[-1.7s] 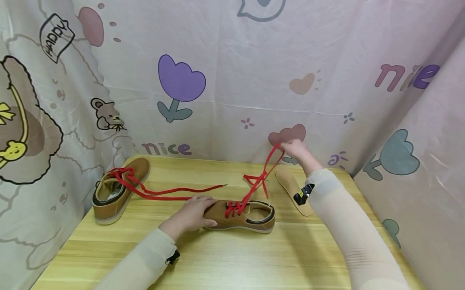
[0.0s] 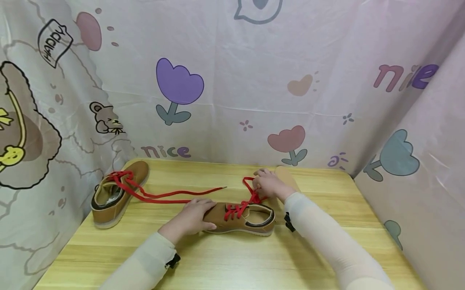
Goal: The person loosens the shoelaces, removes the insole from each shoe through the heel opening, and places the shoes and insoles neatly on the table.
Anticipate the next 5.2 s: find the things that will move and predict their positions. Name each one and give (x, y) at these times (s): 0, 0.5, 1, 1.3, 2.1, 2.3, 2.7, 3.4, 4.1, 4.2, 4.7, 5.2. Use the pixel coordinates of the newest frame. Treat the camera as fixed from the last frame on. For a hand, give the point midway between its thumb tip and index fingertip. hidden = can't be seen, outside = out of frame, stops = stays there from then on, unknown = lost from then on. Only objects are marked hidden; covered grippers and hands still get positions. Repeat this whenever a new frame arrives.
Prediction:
red shoelace: (252, 195) (258, 187) (257, 188) (255, 192) stops
right hand: (252, 192) (264, 162) (264, 160) (262, 171) (255, 189) (255, 195) (254, 207) (259, 213) (257, 215) (257, 216) (256, 221) (252, 218)

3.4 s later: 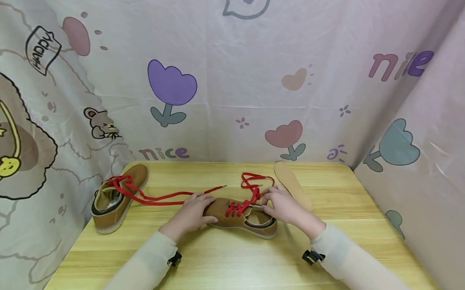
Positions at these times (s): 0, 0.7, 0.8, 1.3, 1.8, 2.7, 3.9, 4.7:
left hand: (212, 211) (208, 210) (208, 210) (212, 198) (216, 209) (225, 198) (229, 205) (217, 208)
right hand: (259, 211) (257, 212) (257, 213) (256, 218) (252, 216) (250, 217) (246, 210) (257, 207)

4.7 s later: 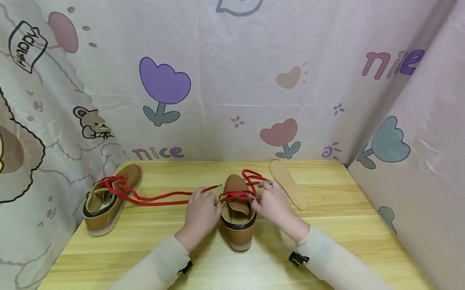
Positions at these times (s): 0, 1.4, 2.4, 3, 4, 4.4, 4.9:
left hand: (212, 208) (210, 200) (218, 195) (220, 180) (223, 181) (225, 183) (219, 186)
right hand: (253, 206) (248, 198) (243, 201) (245, 211) (251, 212) (254, 212) (257, 210)

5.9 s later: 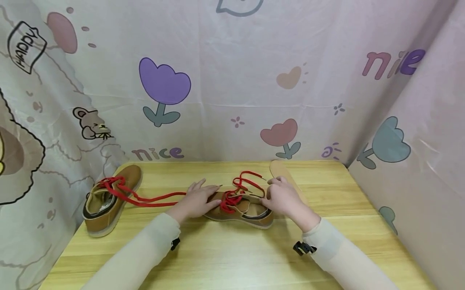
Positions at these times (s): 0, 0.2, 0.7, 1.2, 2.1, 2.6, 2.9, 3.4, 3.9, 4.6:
tan insole: hidden hidden hidden hidden hidden hidden (252, 195) (253, 197) (270, 195) (286, 192)
left hand: (214, 197) (214, 200) (208, 205) (208, 208) unknown
right hand: (260, 204) (262, 204) (256, 200) (247, 205) (248, 208) (247, 199) (251, 188) (249, 193) (273, 186) (293, 186)

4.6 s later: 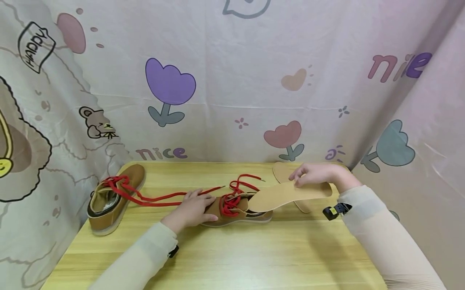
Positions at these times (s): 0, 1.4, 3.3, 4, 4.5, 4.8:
tan insole: (289, 194) (333, 181) (334, 192) stops
right hand: (296, 188) (342, 182) (347, 189) (325, 176) (301, 184) (289, 190)

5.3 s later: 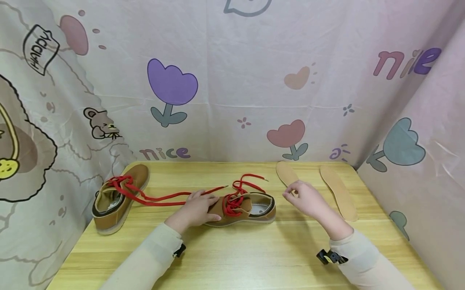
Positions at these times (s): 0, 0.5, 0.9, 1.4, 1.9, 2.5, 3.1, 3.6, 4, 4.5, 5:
right hand: (281, 197) (267, 202) (267, 205) (268, 211) (265, 204) (265, 214) (257, 209) (250, 214) (248, 213) (246, 213) (245, 211)

